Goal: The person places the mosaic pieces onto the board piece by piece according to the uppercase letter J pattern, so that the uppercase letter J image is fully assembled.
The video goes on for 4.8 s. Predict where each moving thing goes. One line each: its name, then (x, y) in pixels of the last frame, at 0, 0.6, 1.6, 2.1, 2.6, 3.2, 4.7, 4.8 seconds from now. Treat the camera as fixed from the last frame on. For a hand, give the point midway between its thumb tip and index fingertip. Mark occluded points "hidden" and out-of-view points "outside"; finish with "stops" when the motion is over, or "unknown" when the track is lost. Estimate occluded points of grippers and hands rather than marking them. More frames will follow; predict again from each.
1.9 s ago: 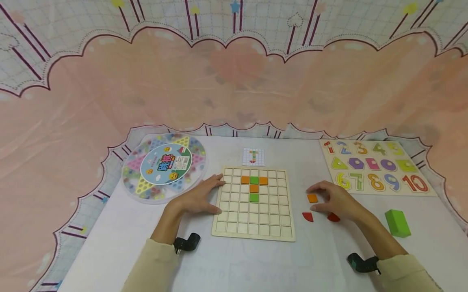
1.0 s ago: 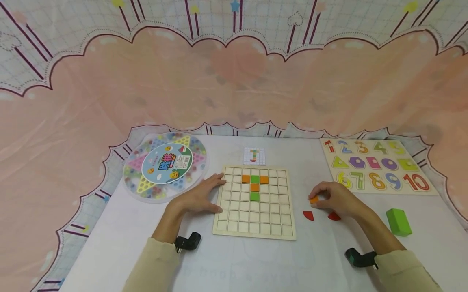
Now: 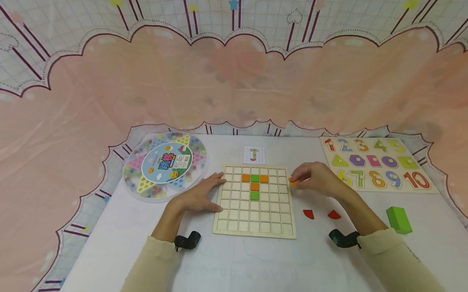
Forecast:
orange square tile: (294, 183) (260, 201) (254, 206) stops
right hand: (286, 185) (255, 203) (249, 208) (249, 208) (261, 196) (303, 191) (323, 218) (322, 218)

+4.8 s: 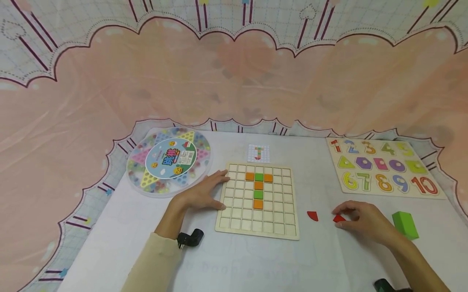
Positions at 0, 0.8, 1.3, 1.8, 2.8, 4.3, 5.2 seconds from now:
red quarter-circle tile: (339, 219) (298, 207) (265, 213) (257, 214) stops
right hand: (327, 220) (289, 210) (258, 217) (251, 218) (252, 214) (303, 212) (303, 214)

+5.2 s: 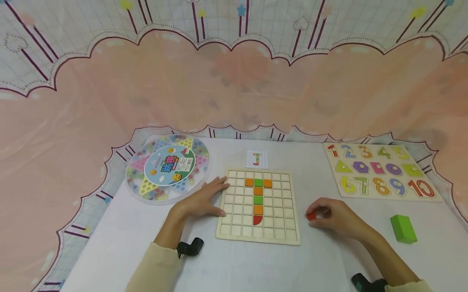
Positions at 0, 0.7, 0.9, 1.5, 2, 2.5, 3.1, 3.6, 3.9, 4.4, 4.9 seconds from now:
red quarter-circle tile: (312, 216) (288, 210) (277, 208) (250, 216) stops
right hand: (302, 218) (277, 213) (267, 211) (243, 216) (242, 218) (242, 220) (241, 222) (240, 221) stops

